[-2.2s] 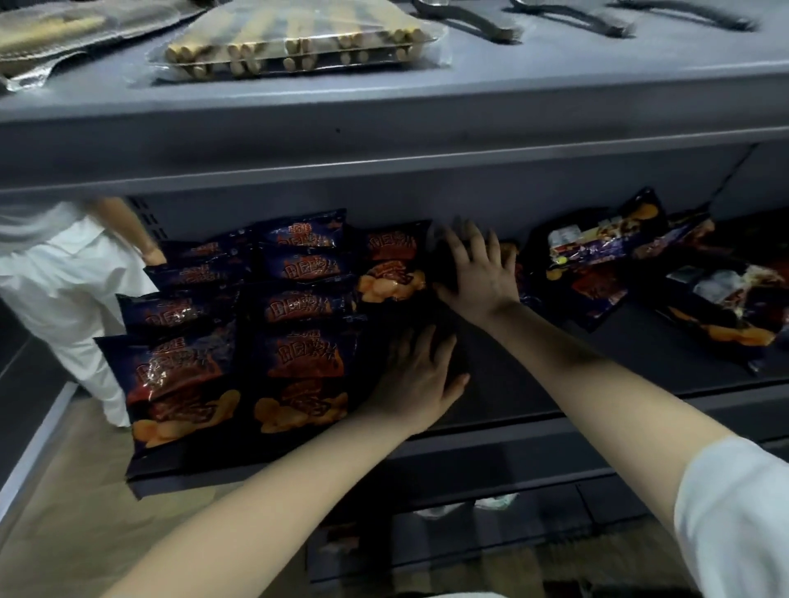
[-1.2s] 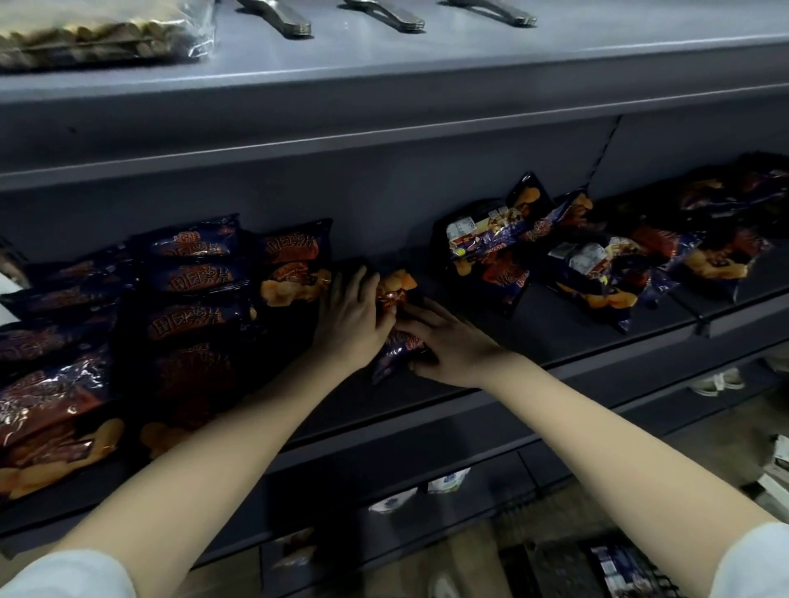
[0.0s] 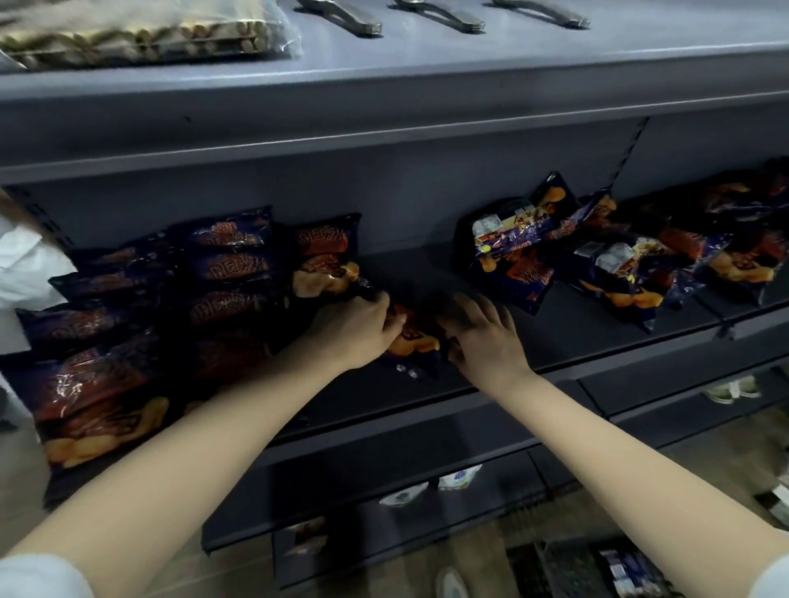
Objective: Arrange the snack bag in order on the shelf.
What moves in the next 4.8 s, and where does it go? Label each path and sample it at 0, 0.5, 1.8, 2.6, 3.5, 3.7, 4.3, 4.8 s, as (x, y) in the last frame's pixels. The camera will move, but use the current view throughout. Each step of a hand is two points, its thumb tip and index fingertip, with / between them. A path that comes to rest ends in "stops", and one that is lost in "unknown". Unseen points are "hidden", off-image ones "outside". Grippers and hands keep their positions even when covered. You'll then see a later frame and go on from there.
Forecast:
blue and orange chip bag: (411, 339) (408, 368) (402, 361) (350, 292) (338, 279) (335, 279) stops
left hand: (405, 309)/(383, 307) (400, 362)/(370, 317) (411, 412)/(354, 323) (364, 333)/(323, 263) (371, 339)/(346, 273) (378, 354)/(361, 286) (464, 414)/(453, 346) (532, 339)/(513, 284)
right hand: (450, 346)/(434, 307) (420, 298)/(420, 276) (417, 398)/(417, 309) (365, 328)/(351, 258) (362, 324)/(358, 257) (378, 335)/(381, 268) (482, 391)/(503, 342) (554, 303)/(565, 263)

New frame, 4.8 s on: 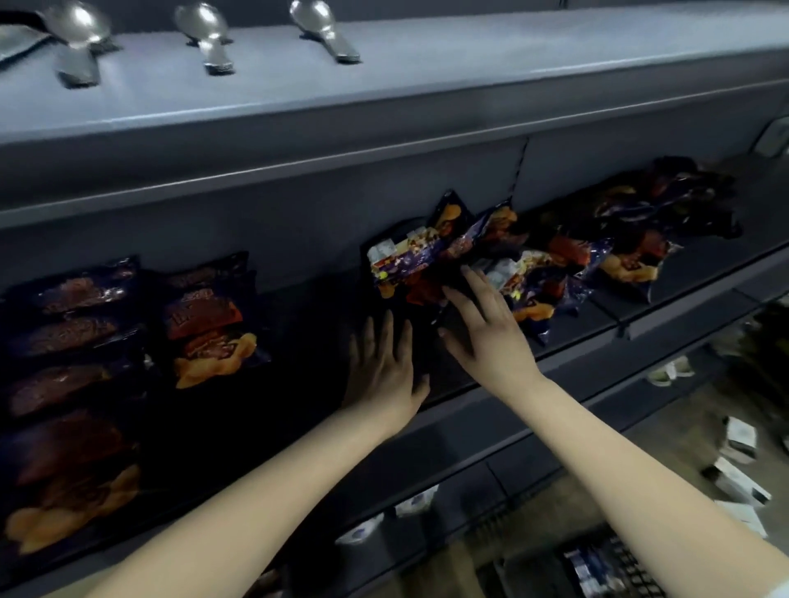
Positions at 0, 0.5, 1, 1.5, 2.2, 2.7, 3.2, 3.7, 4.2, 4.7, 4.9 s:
blue and orange chip bag: (515, 276) (515, 276) (512, 285) (511, 283) (502, 289) (330, 314) (242, 341) (223, 350) (228, 371) (219, 366) (219, 367)
left hand: (428, 367)/(404, 311) (497, 324)/(482, 254) (502, 342)/(492, 274) (494, 338)/(486, 274) (500, 306)/(476, 289) (332, 330)/(330, 332) (238, 396)/(183, 388) (226, 411)/(157, 355) (224, 422)/(197, 351) (214, 427)/(188, 356) (210, 428)/(190, 361)
right hand: (443, 329)/(448, 287) (504, 324)/(497, 271) (518, 337)/(503, 288) (532, 327)/(507, 287) (539, 251)/(533, 262) (402, 289)/(387, 296) (261, 371)/(254, 350) (242, 357)/(235, 313) (261, 376)/(248, 320) (240, 387)/(239, 324) (238, 392)/(239, 338)

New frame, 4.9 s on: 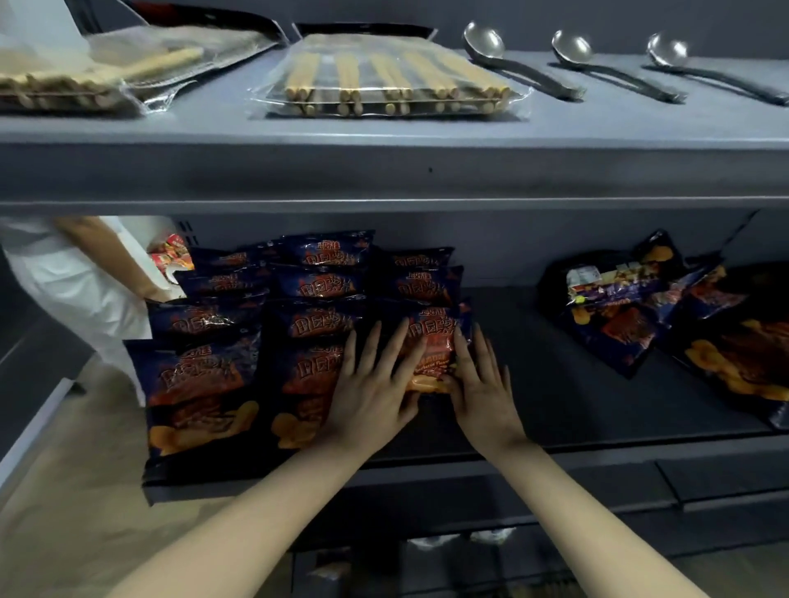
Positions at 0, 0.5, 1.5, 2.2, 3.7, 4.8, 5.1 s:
left hand: (414, 398)/(417, 335) (410, 396)/(417, 336) (409, 399)/(415, 338) (440, 403)/(462, 344) outside outside outside
right hand: (445, 373)/(463, 326) (436, 386)/(454, 332) (428, 392)/(456, 331) (446, 396)/(472, 335) outside outside outside

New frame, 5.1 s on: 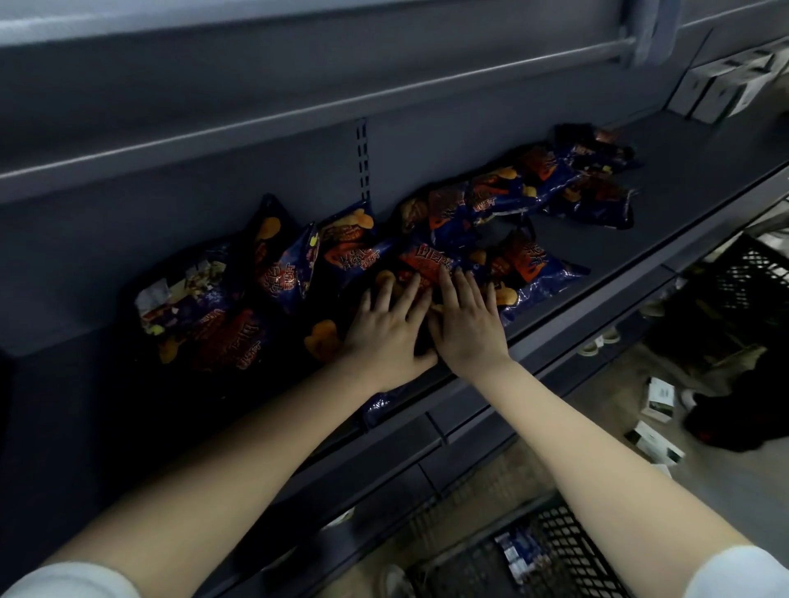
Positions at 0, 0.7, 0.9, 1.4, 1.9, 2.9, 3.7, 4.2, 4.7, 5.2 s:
blue and orange chip bag: (427, 274) (424, 277) (428, 280) (431, 276) (392, 220) outside outside outside outside outside
left hand: (437, 347)/(427, 283) (412, 314)/(385, 250) (409, 286)/(385, 236) (417, 278)/(397, 243) (366, 263)/(325, 194) outside outside outside outside outside
right hand: (430, 307)/(445, 264) (438, 308)/(445, 277) (434, 328)/(447, 291) (434, 331)/(451, 279) (390, 277)/(426, 202) outside outside outside outside outside

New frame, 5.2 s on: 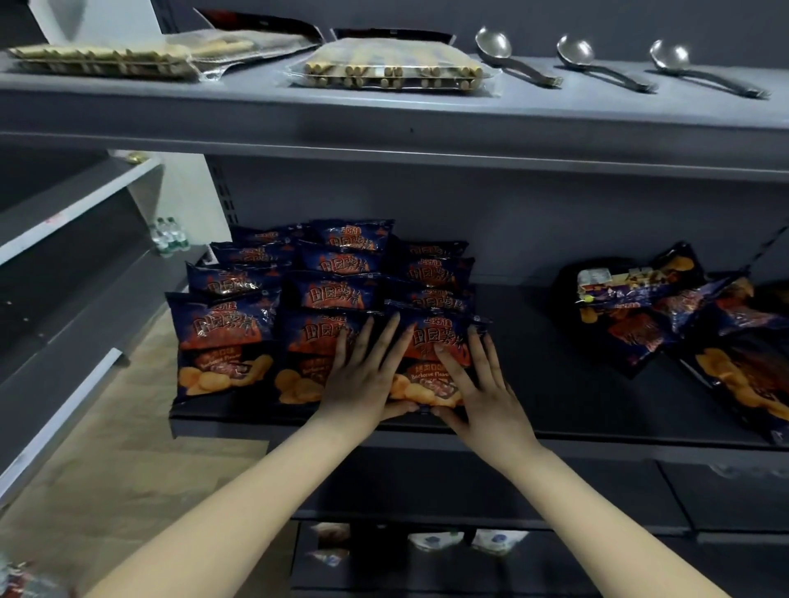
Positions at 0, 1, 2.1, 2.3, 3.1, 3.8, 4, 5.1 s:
blue and orange chip bag: (632, 335) (632, 335) (632, 335) (632, 335) (645, 330) (630, 347) (597, 363) (596, 330)
left hand: (416, 402)/(405, 322) (465, 405)/(452, 309) (617, 382)/(626, 324) (620, 387)/(630, 335) (631, 371)/(627, 360) (585, 285)/(578, 287) (555, 297)/(549, 295) (585, 348)/(584, 319)
right hand: (431, 407)/(442, 345) (450, 410)/(462, 337) (621, 383)/(638, 331) (630, 383)/(639, 341) (647, 403)/(653, 361) (672, 354)/(704, 322) (622, 357)/(636, 326) (619, 342)/(631, 307)

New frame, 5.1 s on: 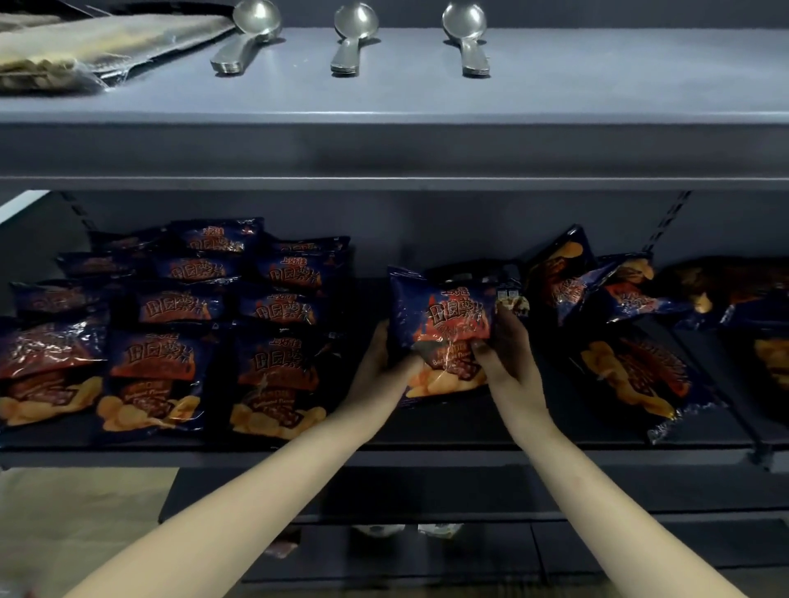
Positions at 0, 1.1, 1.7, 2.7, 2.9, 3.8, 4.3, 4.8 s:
blue and orange chip bag: (279, 382) (279, 374) (267, 369) (261, 373) stops
blue and orange chip bag: (444, 333) (390, 315) (389, 317) (392, 308) (409, 294) (399, 269) (391, 259) (386, 261)
left hand: (427, 354)/(420, 324) (328, 404)/(311, 340) (316, 390)/(277, 339) (372, 372)/(362, 326) (415, 365)/(403, 315) (442, 366)/(431, 342) (446, 366)/(429, 334) (442, 368)/(433, 341)
right hand: (467, 345)/(485, 305) (399, 332)/(414, 300) (401, 334)/(416, 307) (401, 322)/(409, 299) (425, 320)/(428, 299) (422, 282)/(428, 273) (418, 277)/(441, 253) (455, 298)/(471, 256)

